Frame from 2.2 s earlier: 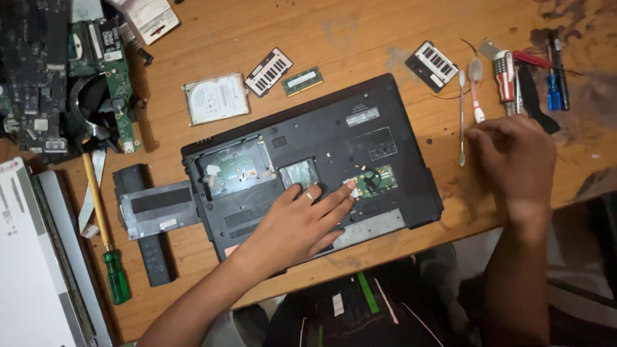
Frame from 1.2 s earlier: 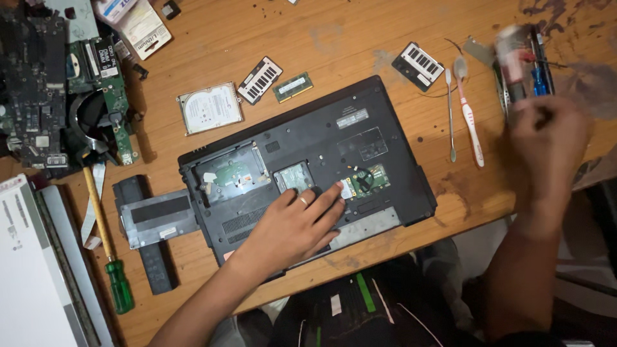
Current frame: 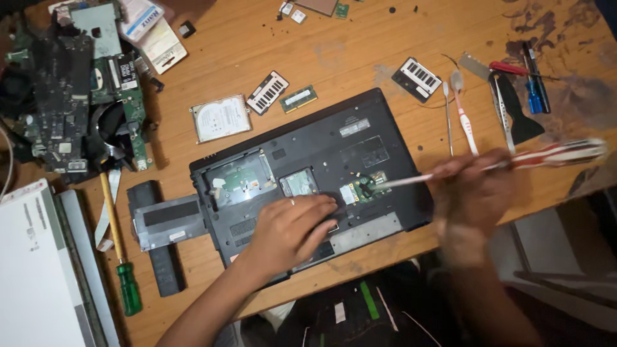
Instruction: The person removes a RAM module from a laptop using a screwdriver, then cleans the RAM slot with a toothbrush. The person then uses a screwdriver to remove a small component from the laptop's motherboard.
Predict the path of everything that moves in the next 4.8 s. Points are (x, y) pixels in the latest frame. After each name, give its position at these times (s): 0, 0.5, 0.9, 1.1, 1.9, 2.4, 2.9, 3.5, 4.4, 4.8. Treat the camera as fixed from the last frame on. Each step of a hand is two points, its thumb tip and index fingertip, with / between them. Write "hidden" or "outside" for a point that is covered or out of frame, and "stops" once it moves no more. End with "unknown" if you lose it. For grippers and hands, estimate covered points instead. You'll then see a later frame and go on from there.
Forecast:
screwdriver with stars-and-stripes handle: (535, 158) (443, 172) (448, 205) (443, 212) (416, 219) (420, 214) (425, 208) (425, 203) (509, 187) (472, 125)
left hand: (334, 226)/(332, 207) (308, 207)/(310, 201) (298, 200)/(298, 193) (289, 194)/(291, 187) (281, 191)/(281, 184) (282, 192)/(285, 188) (288, 194)/(291, 192) (290, 194)/(292, 191) (320, 224)/(316, 198) (343, 256)/(344, 206)
right hand: (474, 172)/(474, 170) (383, 185)/(393, 179) (392, 194)/(399, 182) (387, 195)/(391, 193) (354, 214)/(348, 203) (358, 212)/(350, 203) (362, 207)/(355, 200) (349, 206)/(346, 199) (425, 185)/(404, 180) (400, 159)/(395, 160)

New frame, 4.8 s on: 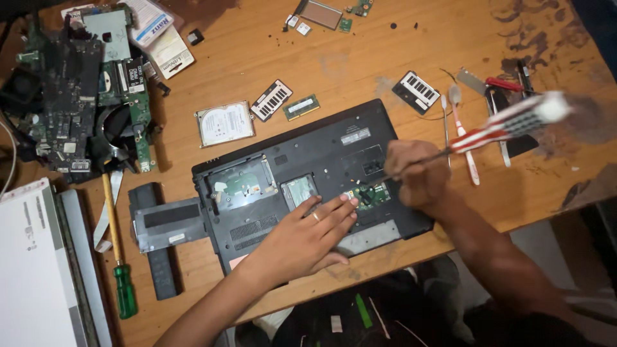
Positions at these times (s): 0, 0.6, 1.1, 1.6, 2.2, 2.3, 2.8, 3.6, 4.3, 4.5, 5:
screwdriver with stars-and-stripes handle: (479, 138) (422, 157) (415, 159) (370, 170) (382, 166) (379, 172) (390, 169) (389, 188) (554, 94) (546, 67) (544, 72)
left hand: (348, 264)/(351, 214) (346, 275)/(351, 213) (344, 273)/(352, 213) (344, 273)/(352, 213) (367, 197)/(360, 176) (372, 191)/(365, 171) (361, 184)/(377, 177) (346, 193)/(375, 185) (361, 184)/(367, 158) (362, 189)/(368, 171) (364, 190)/(369, 173)
right hand: (408, 169)/(402, 170) (366, 180)/(374, 178) (362, 186)/(371, 182) (356, 192)/(356, 186) (358, 198)/(362, 179) (359, 199)/(363, 181) (360, 194)/(350, 178) (366, 199)/(363, 191) (456, 131)/(452, 141) (492, 119)/(487, 131) (477, 121)/(470, 128)

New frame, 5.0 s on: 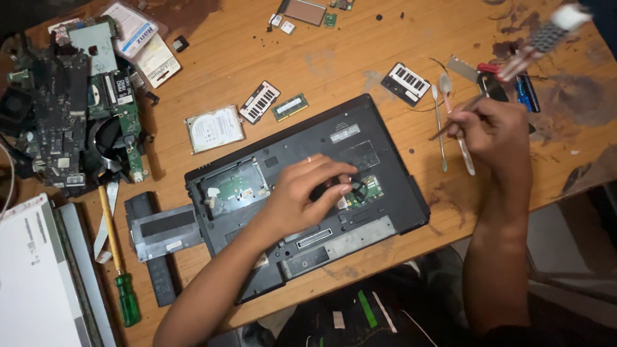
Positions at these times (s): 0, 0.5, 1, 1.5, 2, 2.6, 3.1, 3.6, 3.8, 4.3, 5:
screwdriver with stars-and-stripes handle: (523, 58) (489, 117) (447, 101) (453, 132) (456, 131) (432, 125) (380, 143) (378, 152) (378, 158) (375, 173) (366, 203)
left hand: (347, 187)/(351, 170) (349, 179)/(344, 162) (317, 159)/(313, 157) (316, 165)/(313, 162) (316, 166)/(314, 163) (320, 171)/(322, 169) (296, 145)/(305, 155) (303, 150)/(310, 157) (323, 172)/(320, 158) (335, 188)/(334, 174) (351, 206)/(351, 195)
right hand: (460, 110)/(454, 118) (396, 150)/(393, 154) (363, 138)/(357, 137) (358, 152)/(357, 151) (361, 153)/(359, 152) (355, 161)/(355, 166) (355, 184)/(354, 188) (353, 193)/(353, 193) (351, 199)/(352, 195) (346, 207)/(349, 200) (351, 211)/(361, 194)

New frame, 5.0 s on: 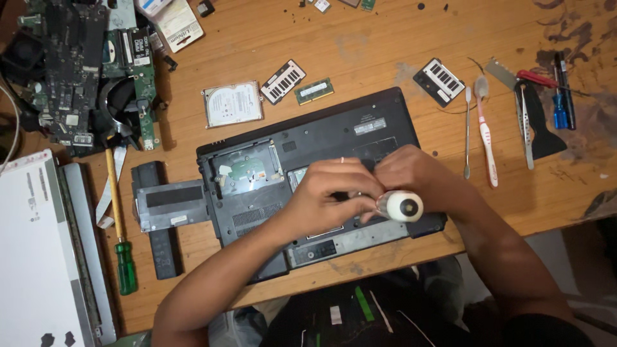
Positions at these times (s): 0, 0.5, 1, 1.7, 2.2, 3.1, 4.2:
screwdriver with stars-and-stripes handle: (392, 205) (401, 199) (398, 185) (406, 206) (407, 201) (489, 29) (463, 51)
left hand: (378, 207)/(380, 195) (383, 211)/(386, 194) (372, 199)/(386, 195) (376, 197)/(386, 201) (371, 195)/(386, 196) (227, 141)/(227, 134) (233, 146)/(231, 139)
right hand: (374, 211)/(387, 195) (378, 212)/(382, 196) (378, 209)/(378, 198) (374, 217)/(375, 206) (376, 212)/(373, 201) (483, 82)/(496, 86) (312, 101)/(304, 82)

